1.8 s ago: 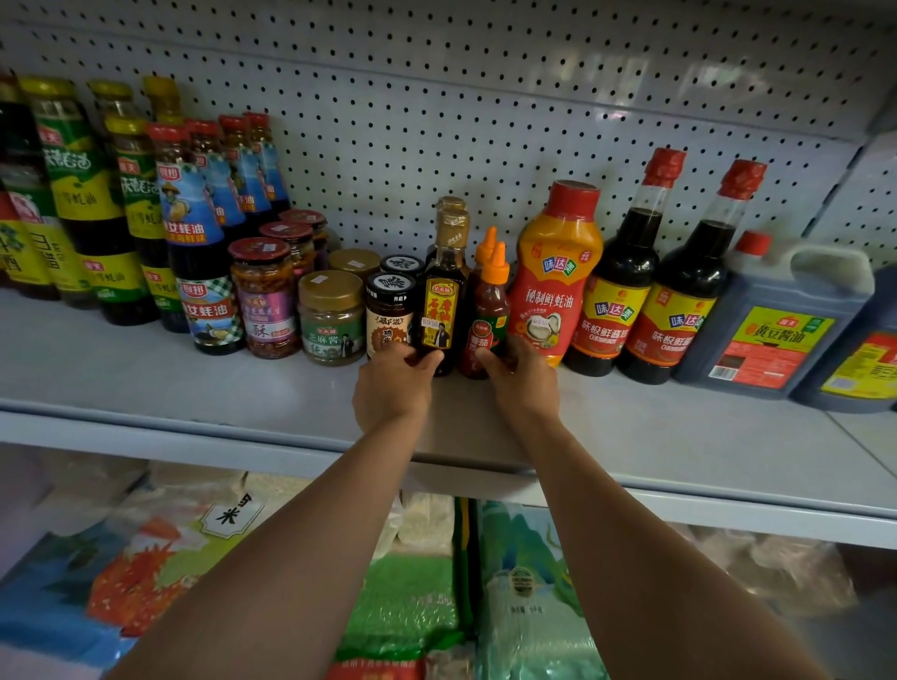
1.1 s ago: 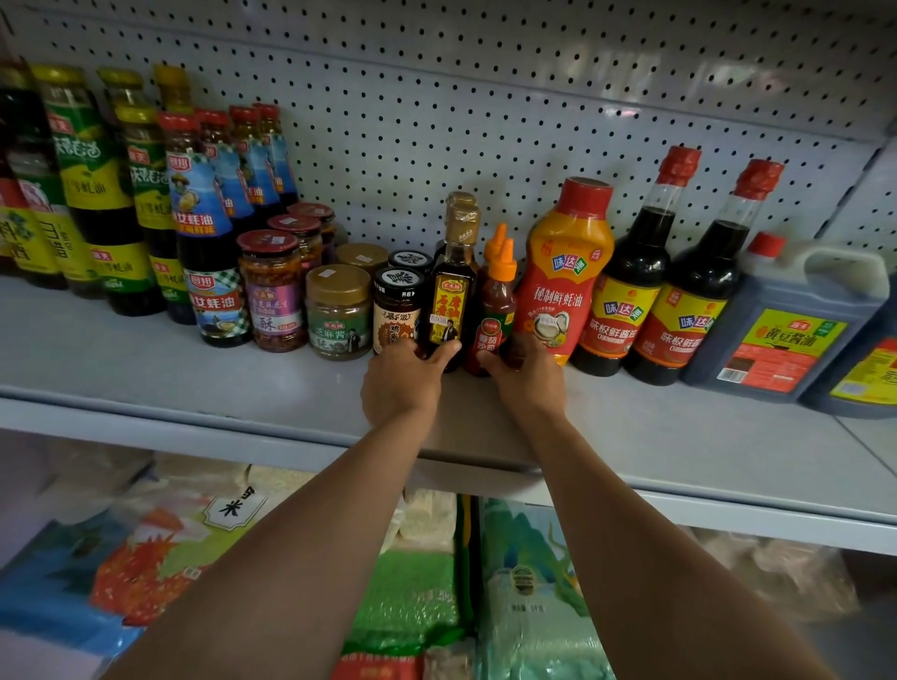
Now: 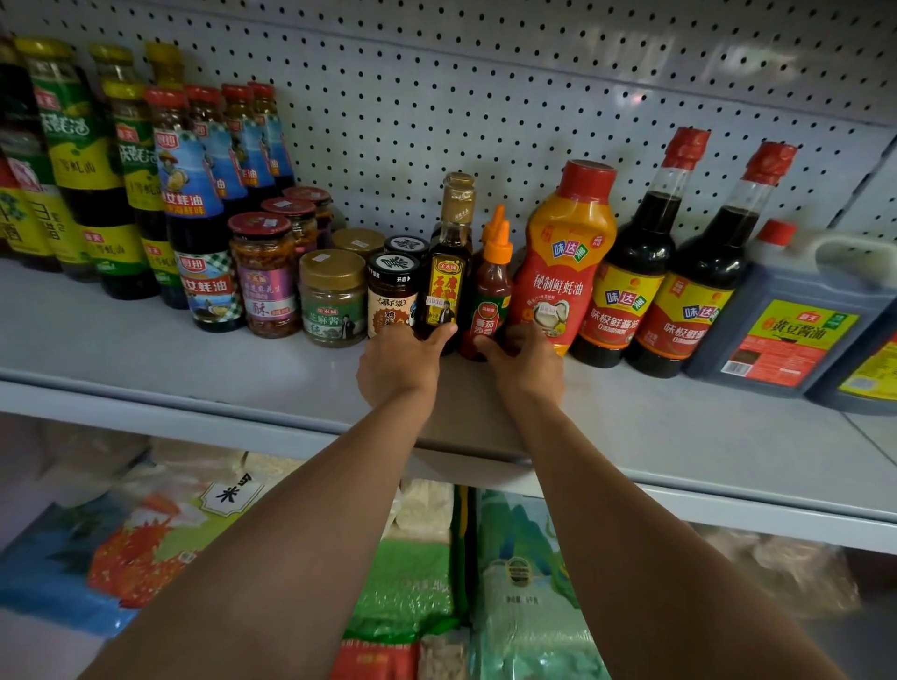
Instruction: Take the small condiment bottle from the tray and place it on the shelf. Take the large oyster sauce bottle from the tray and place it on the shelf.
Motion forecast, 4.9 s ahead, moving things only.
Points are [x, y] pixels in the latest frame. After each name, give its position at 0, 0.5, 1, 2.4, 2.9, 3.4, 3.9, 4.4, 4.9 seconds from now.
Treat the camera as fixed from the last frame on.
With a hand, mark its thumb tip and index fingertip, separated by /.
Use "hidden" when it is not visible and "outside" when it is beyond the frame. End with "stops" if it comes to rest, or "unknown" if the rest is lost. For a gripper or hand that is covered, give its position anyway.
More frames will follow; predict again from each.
large orange oyster sauce bottle: hidden [457, 291] hidden hidden outside outside outside outside [422, 656]
left hand: [451, 318]/[422, 349] [442, 351]/[415, 340] [309, 597]/[303, 516] outside outside outside outside outside [460, 582]/[435, 453]
right hand: [481, 332]/[508, 332] [492, 363]/[515, 343] [416, 614]/[454, 528] outside outside outside outside outside [470, 607]/[488, 540]

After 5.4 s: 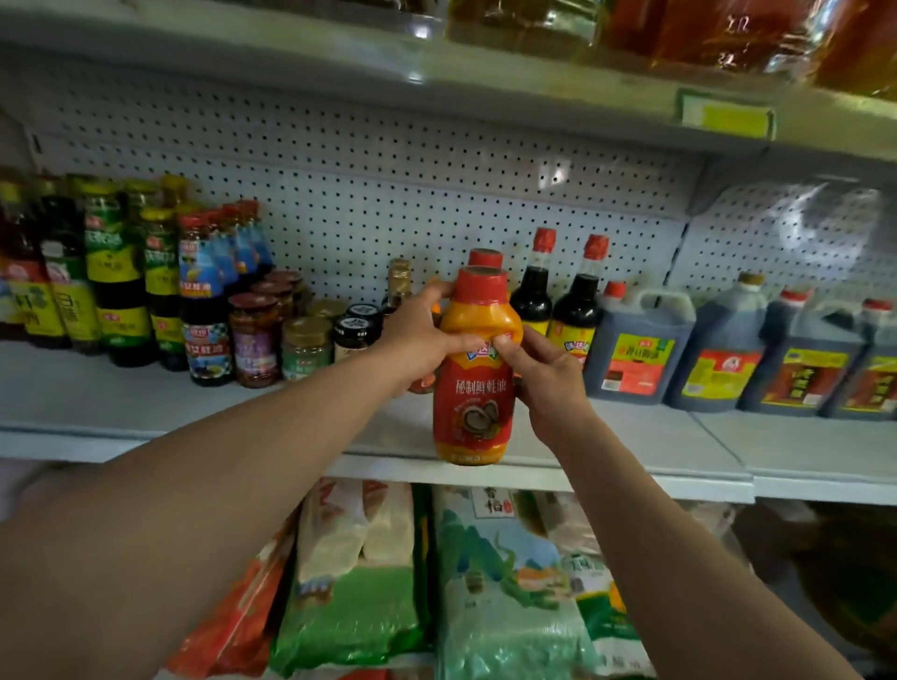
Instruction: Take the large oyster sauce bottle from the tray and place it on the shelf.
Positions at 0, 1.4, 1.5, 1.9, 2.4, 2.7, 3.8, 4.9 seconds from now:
large orange oyster sauce bottle: [475, 369] [483, 337] [482, 338] [481, 336] [478, 332] [478, 330] [477, 326] [469, 332]
large orange oyster sauce bottle: [485, 261] [485, 261] [489, 258] [488, 257] [484, 255] [485, 253] [484, 250] [451, 285]
left hand: [487, 337]/[464, 283] [495, 324]/[480, 235] [495, 322]/[493, 244] [490, 321]/[492, 253] [486, 315]/[488, 249] [485, 313]/[487, 249] [484, 309]/[485, 245] [383, 480]/[379, 432]
right hand: [497, 339]/[498, 322] [481, 385]/[492, 368] [479, 385]/[492, 368] [478, 383]/[493, 364] [476, 377]/[492, 359] [475, 373]/[495, 361] [475, 370]/[497, 373] [451, 476]/[475, 439]

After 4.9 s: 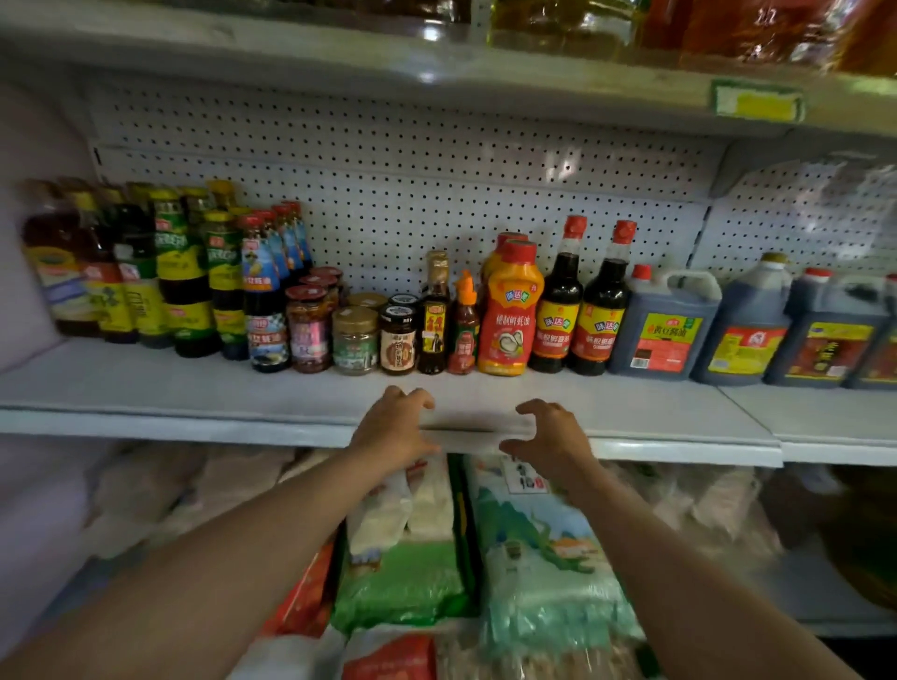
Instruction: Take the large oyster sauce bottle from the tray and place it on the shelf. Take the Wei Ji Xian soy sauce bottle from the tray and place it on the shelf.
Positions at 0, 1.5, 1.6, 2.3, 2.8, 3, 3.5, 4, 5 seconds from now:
left hand: [440, 448]/[432, 406] outside outside outside outside outside outside outside outside
right hand: [500, 445]/[519, 411] outside outside outside outside outside outside outside outside

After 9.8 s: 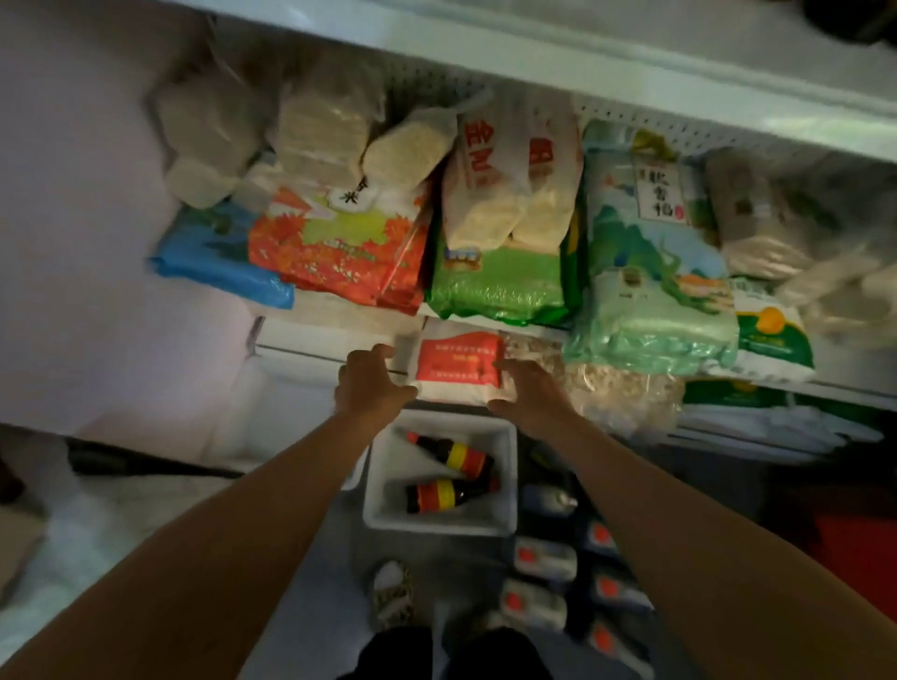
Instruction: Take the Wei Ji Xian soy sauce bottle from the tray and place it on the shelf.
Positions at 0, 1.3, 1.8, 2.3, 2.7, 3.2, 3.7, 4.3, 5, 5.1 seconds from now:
soy sauce bottle with red cap: [444, 494] [445, 489] [444, 479] [426, 475] [410, 472] [412, 474] [423, 478] [469, 483] hidden hidden
soy sauce bottle with red cap: [455, 456] [455, 456] [455, 456] [451, 457] [456, 454] [455, 477] [470, 487] [560, 489] outside hidden
left hand: [421, 388]/[393, 354] [446, 491]/[437, 478] [442, 486]/[436, 471] [423, 489]/[422, 486] [413, 487]/[413, 492] [416, 487]/[413, 493] [430, 495]/[422, 500] [475, 546]/[467, 501] unknown
right hand: [489, 405]/[497, 363] [453, 486]/[457, 492] [452, 468]/[453, 471] [451, 447]/[450, 448] [444, 469]/[459, 439] [450, 489]/[465, 472] [474, 489]/[475, 499] [583, 522]/[542, 509] unknown

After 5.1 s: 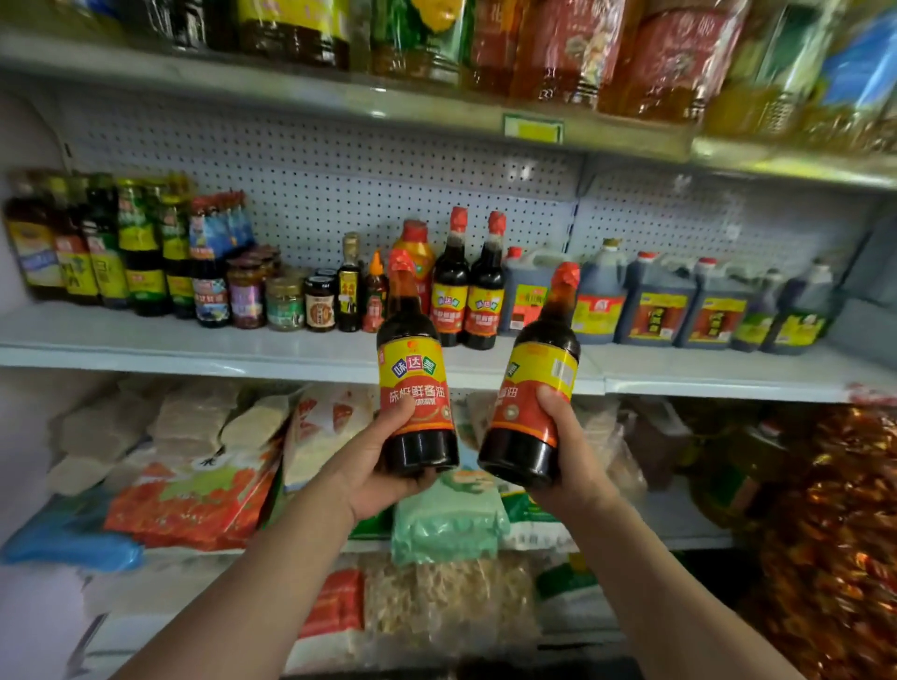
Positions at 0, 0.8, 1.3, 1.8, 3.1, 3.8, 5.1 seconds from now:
soy sauce bottle with red cap: [450, 285] [450, 285] [450, 285] [450, 285] [450, 285] [450, 285] [458, 211]
soy sauce bottle with red cap: [485, 289] [485, 289] [485, 289] [485, 289] [485, 289] [485, 289] [481, 259]
soy sauce bottle with red cap: [412, 373] [423, 285] [448, 303] [447, 296] [448, 296] [454, 292] [453, 286]
soy sauce bottle with red cap: [537, 386] [516, 312] [499, 303] [503, 302] [493, 298] [494, 298] [490, 291]
left hand: [428, 405]/[426, 413] [442, 317]/[432, 309] [457, 341]/[443, 320] [456, 339]/[433, 318] [453, 341]/[433, 321] [467, 291]/[443, 257] [466, 283]/[445, 253]
right hand: [528, 388]/[506, 399] [495, 319]/[501, 323] [484, 326]/[498, 314] [502, 330]/[503, 323] [486, 339]/[496, 328] [488, 336]/[496, 326] [486, 327]/[492, 315]

